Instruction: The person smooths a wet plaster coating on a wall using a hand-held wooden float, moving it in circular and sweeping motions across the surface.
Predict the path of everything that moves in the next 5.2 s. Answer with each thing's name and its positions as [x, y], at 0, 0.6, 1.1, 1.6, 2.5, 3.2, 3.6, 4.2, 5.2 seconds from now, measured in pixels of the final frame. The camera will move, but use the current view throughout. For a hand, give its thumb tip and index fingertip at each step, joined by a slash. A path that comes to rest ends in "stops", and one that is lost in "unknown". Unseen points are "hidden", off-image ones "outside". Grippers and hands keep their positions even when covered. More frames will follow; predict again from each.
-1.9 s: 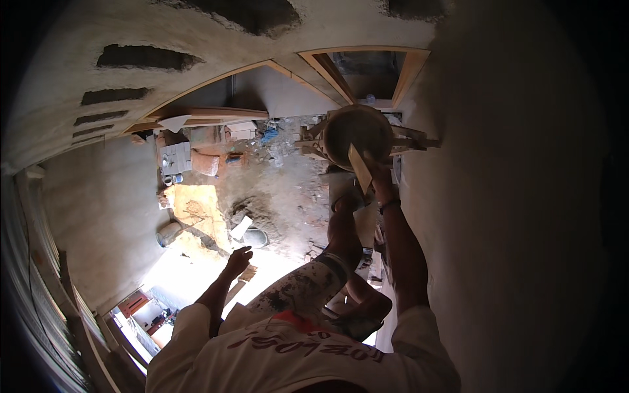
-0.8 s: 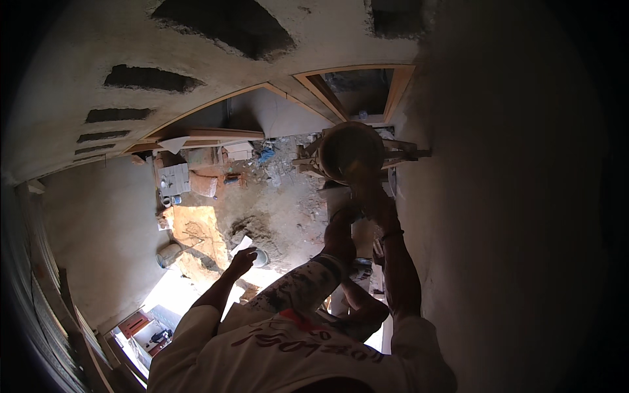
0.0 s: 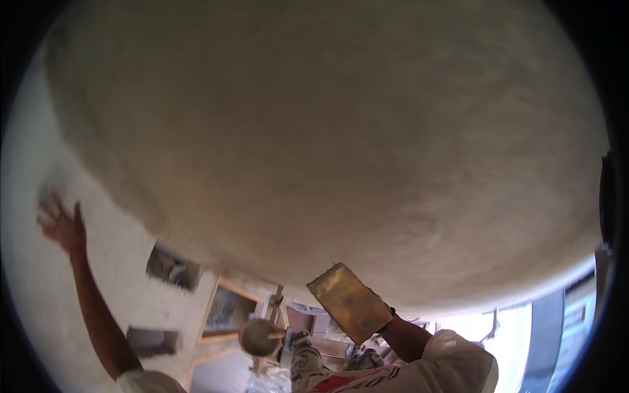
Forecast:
rectangular wooden plastering float: [349, 303] [542, 192] [542, 183] [523, 173] [525, 158] [534, 177] [568, 151] [525, 159] [565, 142]
left hand: [73, 205]/[52, 194] [92, 200]/[58, 188] [89, 203]/[57, 190] [90, 204]/[57, 191] [88, 205]/[57, 192] [84, 197]/[58, 188] stops
right hand: [366, 290]/[346, 288] [540, 211]/[561, 183] [540, 201]/[561, 171] [526, 201]/[540, 167] [526, 174]/[536, 147] [541, 179]/[553, 161] [570, 156]/[577, 142] [528, 167]/[536, 147] [574, 136]/[580, 123]

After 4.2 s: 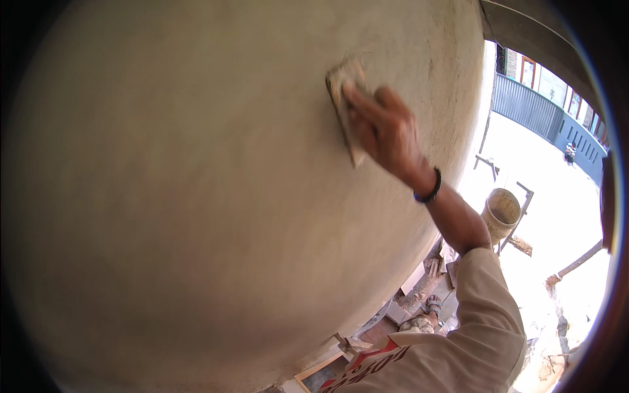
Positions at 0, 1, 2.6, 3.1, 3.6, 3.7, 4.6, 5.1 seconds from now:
rectangular wooden plastering float: [351, 110] [368, 48] [364, 143] [395, 72] [382, 96] [396, 79] [358, 72] [382, 116]
right hand: [360, 111]/[349, 89] [370, 31]/[363, 10] [373, 128]/[366, 106] [401, 65]/[394, 44] [388, 83]/[380, 62] [398, 73]/[392, 53] [370, 87]/[364, 64] [385, 118]/[375, 96]

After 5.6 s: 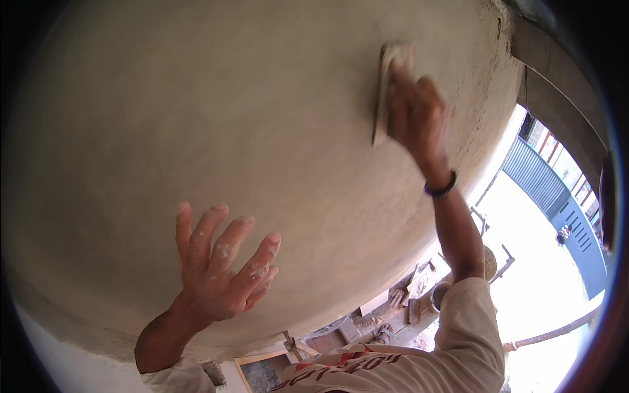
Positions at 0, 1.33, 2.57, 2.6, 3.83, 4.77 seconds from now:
rectangular wooden plastering float: [394, 93] [414, 122] [391, 99] [390, 106] [405, 174] [411, 91]
left hand: [263, 264]/[270, 240] [346, 144]/[357, 92] [248, 221]/[258, 170] [254, 219]/[266, 168] [332, 127]/[348, 72] [133, 265]/[91, 266]
right hand: [393, 95]/[389, 72] [420, 115]/[426, 98] [394, 115]/[393, 97] [391, 118]/[390, 100] [402, 178]/[406, 161] [413, 84]/[413, 62]

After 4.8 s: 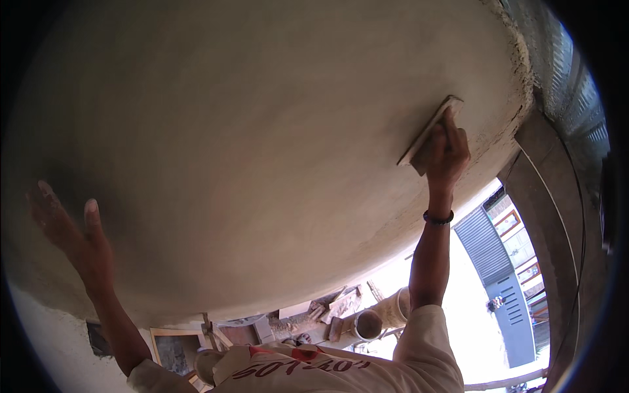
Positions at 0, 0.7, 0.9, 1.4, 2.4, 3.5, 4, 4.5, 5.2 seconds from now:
rectangular wooden plastering float: [430, 134] [404, 130] [456, 119] [344, 209] [418, 128] [82, 177] [74, 242] [50, 256] [61, 263]
left hand: [92, 196]/[45, 179] [104, 229]/[67, 222] [108, 230]/[70, 219] [186, 205]/[124, 174] [334, 116]/[363, 41] [107, 193]/[75, 173] [84, 242]/[64, 238] [46, 246]/[38, 245] [62, 258]/[50, 255]
right hand: [435, 130]/[444, 112] [418, 123]/[429, 102] [466, 108]/[473, 94] [345, 214]/[363, 194] [401, 144]/[413, 120] [271, 133]/[272, 94] [297, 163]/[286, 138] [253, 197]/[269, 145] [266, 188]/[276, 153]

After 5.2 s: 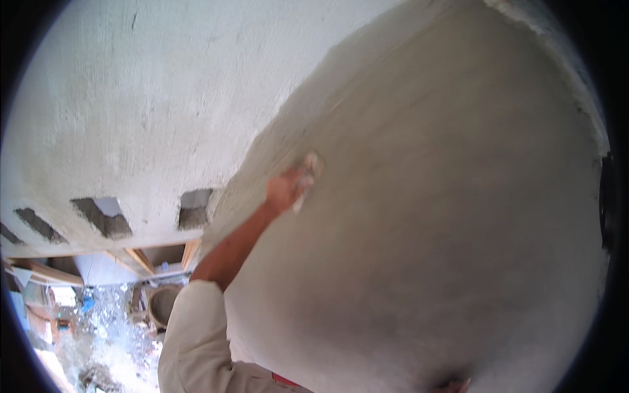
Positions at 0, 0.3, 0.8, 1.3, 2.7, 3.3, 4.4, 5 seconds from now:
rectangular wooden plastering float: [306, 181] [429, 98] [376, 108] [464, 38] [271, 205] [280, 180] [293, 260] [278, 215]
left hand: [312, 184]/[310, 162] [445, 102]/[444, 76] [385, 103]/[382, 85] [478, 32]/[468, 19] [274, 194]/[269, 189] [283, 182]/[283, 168] [296, 256]/[291, 241] [284, 210]/[281, 201]
right hand: [456, 389]/[465, 379] [453, 387]/[459, 381] [447, 391]/[454, 390] outside/[457, 392] unknown

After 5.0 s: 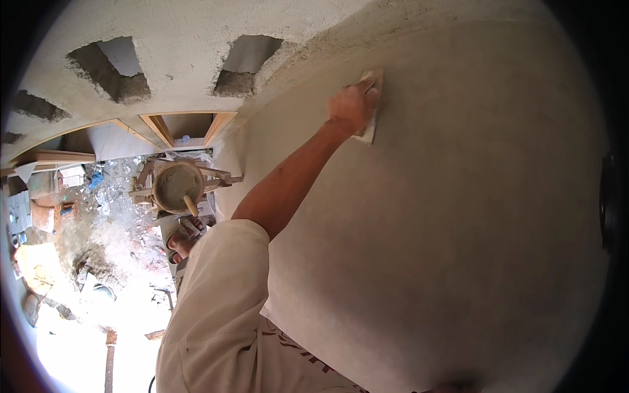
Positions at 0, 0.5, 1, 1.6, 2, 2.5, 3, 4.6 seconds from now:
rectangular wooden plastering float: [368, 106] [396, 156] [415, 106] [420, 152] [447, 145] [434, 83] [438, 105] [545, 249]
left hand: [380, 103]/[377, 91] [405, 137]/[400, 120] [424, 107]/[421, 93] [421, 136]/[421, 124] [445, 118]/[443, 105] [447, 68]/[438, 73] [453, 96]/[447, 89] [529, 247]/[555, 258]
right hand: outside/[477, 388] outside/[474, 389] outside outside/[476, 390] outside/[475, 391] outside outside/[478, 386] outside

